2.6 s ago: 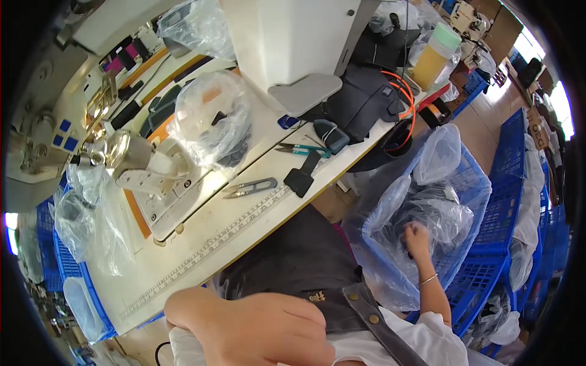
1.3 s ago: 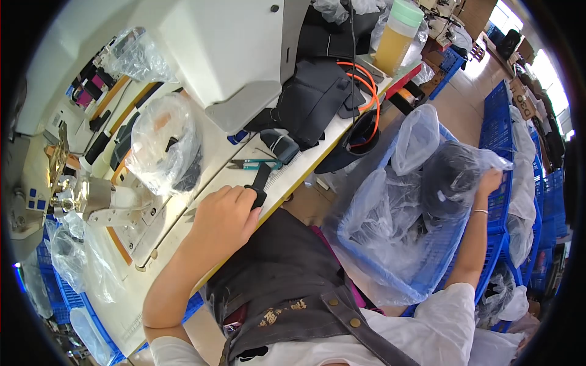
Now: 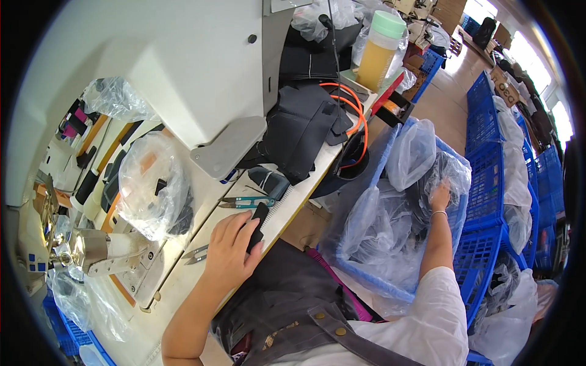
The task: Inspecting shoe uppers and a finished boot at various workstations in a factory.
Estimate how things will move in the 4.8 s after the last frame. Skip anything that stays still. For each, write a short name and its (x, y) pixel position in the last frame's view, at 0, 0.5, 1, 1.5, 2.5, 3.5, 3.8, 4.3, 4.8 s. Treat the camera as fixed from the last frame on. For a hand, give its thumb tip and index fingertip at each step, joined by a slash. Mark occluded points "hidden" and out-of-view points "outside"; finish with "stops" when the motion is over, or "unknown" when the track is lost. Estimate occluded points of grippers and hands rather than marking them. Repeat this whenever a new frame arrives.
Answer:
black leather shoe upper: (299, 128) (299, 128) (299, 128) (302, 130) (209, 312) (156, 353) (154, 354) (156, 350) (150, 350)
small black fabric tab: hidden hidden hidden hidden hidden (187, 308) (186, 316) (180, 306) (173, 306)

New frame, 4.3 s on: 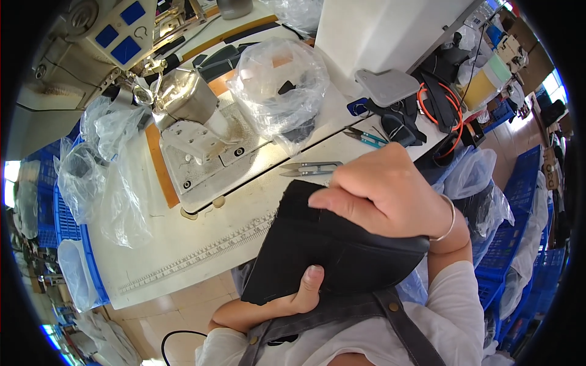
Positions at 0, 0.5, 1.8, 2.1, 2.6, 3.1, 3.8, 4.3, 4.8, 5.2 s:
black leather shoe upper: (325, 252) (337, 246) (335, 201) (329, 201) (325, 204) (330, 214) (303, 207) (307, 241) (314, 248) (316, 259)
left hand: (322, 272)/(346, 234) (300, 290)/(331, 249) (304, 252)/(291, 232) (294, 254)/(287, 243) (295, 251)/(286, 241) (295, 249)/(288, 230) (286, 264)/(275, 271) (254, 232)/(265, 228) (278, 246)/(274, 239) (281, 250)/(277, 244)
right hand: (323, 205)/(338, 195) (311, 198)/(355, 191) (343, 247)/(341, 255) (345, 247)/(345, 253) (343, 241)/(345, 249) (328, 227)/(334, 238) (325, 231)/(329, 230) (326, 215)/(327, 206) (327, 206)/(328, 210) (312, 214)/(312, 224)

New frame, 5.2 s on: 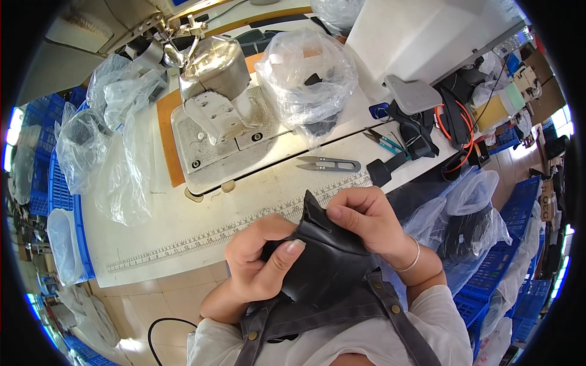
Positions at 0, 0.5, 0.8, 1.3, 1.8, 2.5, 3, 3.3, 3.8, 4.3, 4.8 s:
black leather shoe upper: (325, 256) (323, 249) (322, 257) (320, 215) (314, 234) (301, 208) (308, 191) (319, 186) (322, 180) (336, 170) (342, 171)
gray metal thread snips: (330, 165) (330, 165) (330, 165) (330, 165) (330, 165) (354, 198) (309, 216) (308, 219) (306, 219) (306, 221) (310, 222)
small black fabric tab: (314, 215) (320, 212) (314, 211) (291, 214) (267, 215) (269, 201) (276, 209) (282, 218) (287, 223) (283, 225) hidden
left hand: (298, 244)/(294, 237) (294, 234)/(295, 228) (293, 230)/(294, 224) (260, 208)/(246, 184) (266, 222)/(251, 185) (260, 207)/(255, 198) (264, 213)/(256, 209) (271, 225)/(261, 219) (275, 232)/(263, 227) (269, 226)/(259, 227) (281, 228)/(263, 228)
right hand: (331, 210)/(328, 220) (341, 207)/(334, 214) (325, 217)/(317, 227) (378, 198)/(372, 183) (356, 167)/(347, 151) (348, 206)/(357, 172) (301, 229)/(314, 198) (301, 226)/(312, 204) (304, 227)/(317, 203) (306, 229)/(317, 207) (310, 229)/(318, 209)

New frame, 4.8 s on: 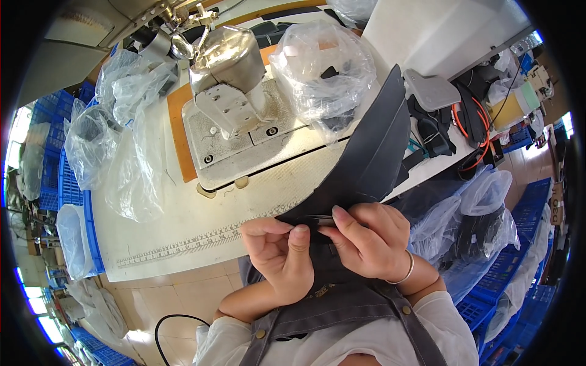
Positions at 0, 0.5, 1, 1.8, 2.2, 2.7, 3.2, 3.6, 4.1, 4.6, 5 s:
black leather shoe upper: (362, 169) (366, 180) (351, 206) (337, 234) (335, 241) (336, 235) (333, 239) (335, 238) (333, 235) (335, 245) (322, 241)
gray metal thread snips: (326, 221) (333, 221) (341, 223) (345, 221) (345, 224) (343, 220) (345, 216) (341, 216) (344, 213) (339, 216) (337, 205)
small black fabric tab: hidden hidden hidden hidden hidden hidden hidden hidden hidden (318, 222) (289, 190)
left hand: (297, 227)/(278, 227) (306, 229)/(281, 226) (308, 225)/(280, 204) (318, 234)/(292, 206) (324, 238)/(305, 225) (326, 233)/(310, 222) (314, 227)/(315, 216) (321, 227)/(317, 219) (316, 225)/(317, 213) (302, 220)/(303, 187) (284, 197)/(306, 193)
right hand: (327, 228)/(336, 209) (333, 226)/(344, 210) (344, 226)/(354, 212) (347, 224)/(356, 210) (345, 229)/(352, 214) (345, 226)/(348, 210) (346, 225)/(351, 204) (344, 225)/(349, 207) (342, 224)/(352, 206) (339, 226)/(346, 204) (335, 218)/(345, 190)

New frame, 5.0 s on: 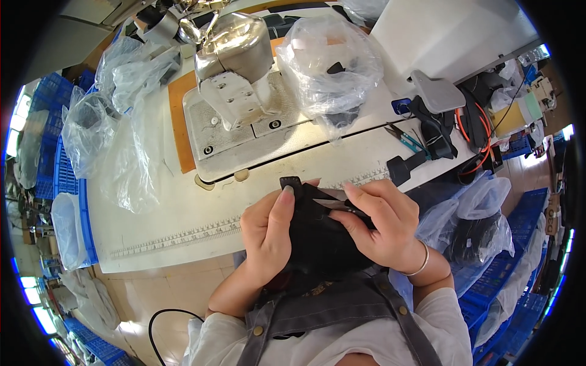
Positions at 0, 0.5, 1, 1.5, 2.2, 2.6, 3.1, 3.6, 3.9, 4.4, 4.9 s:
black leather shoe upper: (322, 238) (322, 233) (327, 233) (327, 232) (333, 236) (333, 236) (329, 231) (348, 242) (351, 230) (349, 228) (343, 223)
gray metal thread snips: (341, 202) (333, 199) (330, 200) (327, 201) (329, 209) (326, 209) (330, 207) (399, 214) (413, 208) (433, 190) (434, 220)
small black fabric tab: (290, 185) (303, 190) (303, 202) (308, 206) (311, 220) (315, 224) (287, 220) (289, 149) (313, 115) (347, 68) (347, 68)
left hand: (285, 192)/(307, 189) (291, 193)/(287, 187) (314, 200)/(305, 194) (297, 201)/(289, 193) (296, 216)/(301, 210) (300, 219)/(306, 212) (297, 222)/(293, 212) (287, 149)/(279, 148) (312, 84)/(313, 64) (315, 192)/(319, 181) (258, 194)/(268, 187)
right hand: (336, 215)/(349, 187) (333, 212)/(341, 191) (334, 210)/(343, 192) (333, 212)/(341, 194) (332, 218)/(342, 200) (329, 217)/(340, 201) (329, 214)/(343, 195) (388, 220)/(386, 212) (392, 210)/(395, 206) (412, 180)/(408, 167) (410, 219)/(406, 200)

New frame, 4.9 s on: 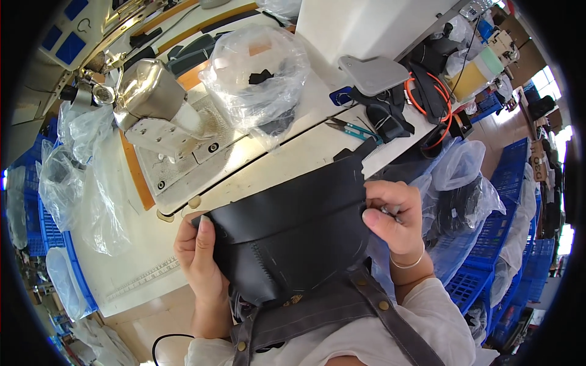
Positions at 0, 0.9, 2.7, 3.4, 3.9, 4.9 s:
black leather shoe upper: (288, 233) (278, 234) (270, 222) (269, 225) (269, 225) (272, 217)
gray metal thread snips: (391, 210) (382, 197) (328, 185) (324, 184) (322, 186) (332, 176)
banded bundle of black strips: (190, 55) (190, 55) (190, 55) (193, 54) (194, 53) (108, 168)
left hand: (204, 220)/(213, 211) (179, 226)/(208, 210) (189, 70)/(176, 54) (171, 60)/(158, 43) (181, 67)/(177, 59) (108, 190)/(138, 170)
right hand: (362, 214)/(354, 196) (353, 203)/(344, 189) (314, 194)/(302, 172) (314, 192)/(300, 170) (312, 193)/(299, 170) (314, 173)/(306, 161)

